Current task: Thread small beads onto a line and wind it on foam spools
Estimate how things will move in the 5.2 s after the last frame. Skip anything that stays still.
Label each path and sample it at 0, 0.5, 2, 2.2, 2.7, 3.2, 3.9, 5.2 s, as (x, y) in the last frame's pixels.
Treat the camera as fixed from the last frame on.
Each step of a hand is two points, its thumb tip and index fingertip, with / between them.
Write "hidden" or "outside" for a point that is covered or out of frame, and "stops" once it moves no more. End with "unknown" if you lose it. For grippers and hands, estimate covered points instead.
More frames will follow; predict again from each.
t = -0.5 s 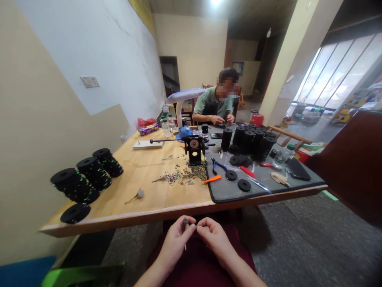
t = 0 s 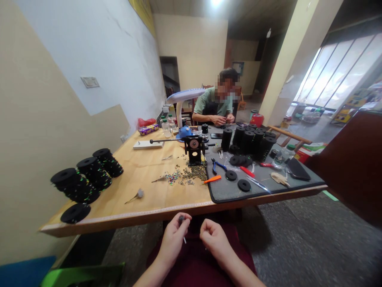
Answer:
bead threader bundle with white stem: (182, 225) (185, 233) (194, 229) (194, 232) (195, 233) (190, 230) stops
left hand: (190, 218)/(189, 218) (198, 231)/(198, 226) (197, 227)/(194, 225) (199, 227)/(193, 229) (201, 231)/(195, 235) (198, 226)/(194, 231) stops
right hand: (202, 235)/(205, 236) (201, 228)/(205, 231) (201, 219)/(205, 227) (200, 220)/(204, 228) (197, 223)/(201, 230) (198, 222)/(202, 230) (195, 228)/(200, 235) (198, 223)/(199, 225)

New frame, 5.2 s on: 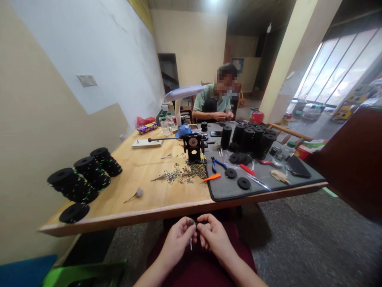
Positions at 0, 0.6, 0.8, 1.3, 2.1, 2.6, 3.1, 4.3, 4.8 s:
bead threader bundle with white stem: (192, 229) (193, 230) (192, 230) (190, 233) (183, 228) (172, 226) (180, 228) hidden (169, 187)
left hand: (198, 224)/(196, 228) (200, 227)/(196, 231) (199, 227)/(196, 231) (197, 235)/(196, 235) (194, 222)/(194, 223) (183, 218)/(183, 217) (195, 221)/(193, 227) (177, 192)/(180, 186) (164, 181)/(164, 183)
right hand: (197, 221)/(199, 223) (198, 220)/(201, 227) (202, 217)/(205, 225) (200, 219)/(204, 227) (197, 237)/(200, 238) (202, 231)/(202, 232) (196, 228)/(200, 233) (203, 219)/(206, 224) (203, 220)/(205, 225)

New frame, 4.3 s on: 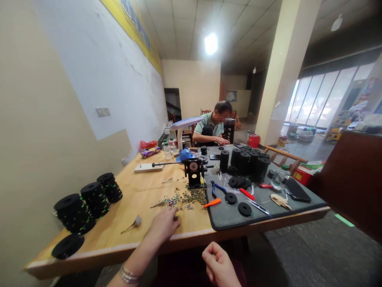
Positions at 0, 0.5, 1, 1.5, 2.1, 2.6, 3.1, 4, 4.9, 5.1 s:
gray fan-shaped bead threader bundle: (136, 222) (136, 222) (136, 222) (136, 222) (136, 222) (136, 222) (136, 222) (135, 220) (189, 259) (190, 259)
thin fishing line with small beads: hidden hidden hidden (202, 269) (205, 277) (205, 275) (206, 275) hidden hidden hidden
left hand: (177, 219)/(179, 213) (164, 207)/(164, 210) (198, 268)/(201, 249) (207, 283)/(211, 271) (208, 281)/(209, 262) (209, 278)/(209, 262) (209, 277)/(209, 261) (134, 226)/(138, 220) (196, 270)/(194, 271) (197, 271)/(196, 271)
right hand: (203, 250)/(206, 258) (203, 251)/(205, 259) (205, 241)/(208, 251) (217, 228)/(220, 234) (220, 227)/(223, 232) (220, 227)/(224, 232) (221, 226)/(224, 232) (203, 248)/(206, 258) (194, 254)/(198, 264) (194, 254)/(198, 264)

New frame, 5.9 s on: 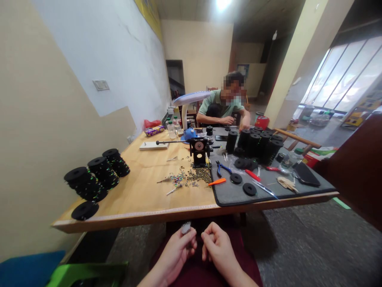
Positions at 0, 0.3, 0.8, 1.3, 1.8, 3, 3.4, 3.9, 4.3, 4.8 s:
gray fan-shaped bead threader bundle: (186, 228) (185, 228) (186, 230) (191, 233) (191, 233) (180, 225) (186, 218) (154, 195) (154, 198) (155, 204)
left hand: (196, 229)/(194, 234) (197, 230)/(194, 235) (198, 230)/(195, 236) (202, 235)/(197, 243) (203, 234)/(198, 242) (192, 230)/(188, 233) (199, 221)/(193, 229) (161, 198)/(159, 200) (173, 202)/(171, 198) (211, 221)/(212, 225)
right hand: (200, 231)/(205, 239) (199, 231)/(204, 240) (198, 231)/(203, 240) (199, 228)/(201, 236) (204, 224)/(206, 231) (204, 237)/(202, 241) (203, 233)/(199, 234) (206, 223)/(210, 230) (208, 221)/(209, 228) (209, 223)/(209, 229)

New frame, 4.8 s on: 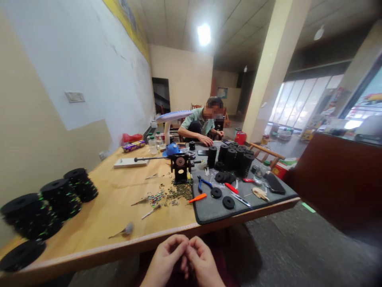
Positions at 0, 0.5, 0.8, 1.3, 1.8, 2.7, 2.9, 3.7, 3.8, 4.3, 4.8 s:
slim shiny silver packet: (241, 199) (241, 199) (236, 198) (214, 242) (188, 251) (187, 251) (187, 252) (219, 223) (234, 211) (235, 200) (242, 201)
thin fishing line with small beads: hidden hidden hidden hidden hidden hidden hidden hidden (186, 280) (186, 283) (168, 238)
right hand: (186, 245)/(186, 252) (239, 208)/(237, 209) (244, 203)/(241, 203) (220, 245)/(215, 250) (192, 257)/(193, 271) (190, 254)/(192, 269) (190, 254)/(192, 269) (220, 225)/(221, 233) (234, 213)/(235, 218) (235, 201)/(234, 198) (167, 244)/(170, 250)

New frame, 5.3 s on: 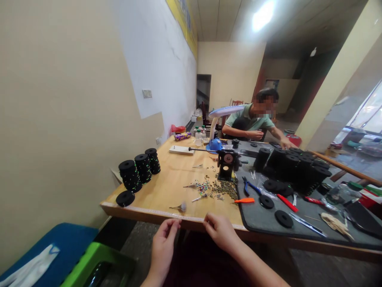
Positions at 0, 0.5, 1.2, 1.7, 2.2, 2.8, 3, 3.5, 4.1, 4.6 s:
thin fishing line with small beads: (192, 220) (200, 221) (202, 221) (208, 222) (213, 224) (236, 231) (241, 233) (246, 234) (248, 238) (247, 238)
left hand: (181, 222)/(181, 223) (199, 241)/(203, 230) (197, 240)/(201, 222) (198, 239)/(200, 221) (203, 230)/(206, 219) (235, 227)/(228, 236) (241, 230)/(232, 238) (245, 231)/(237, 239) (248, 234)/(240, 243) (246, 233)/(239, 241)
right hand: (206, 222)/(204, 227) (203, 221)/(203, 226) (210, 220)/(207, 222) (222, 224)/(219, 225) (223, 226)/(221, 227) (245, 229)/(238, 234) (250, 239)/(246, 242) (260, 238)/(259, 245) (257, 241)/(249, 239) (252, 240)/(248, 243)

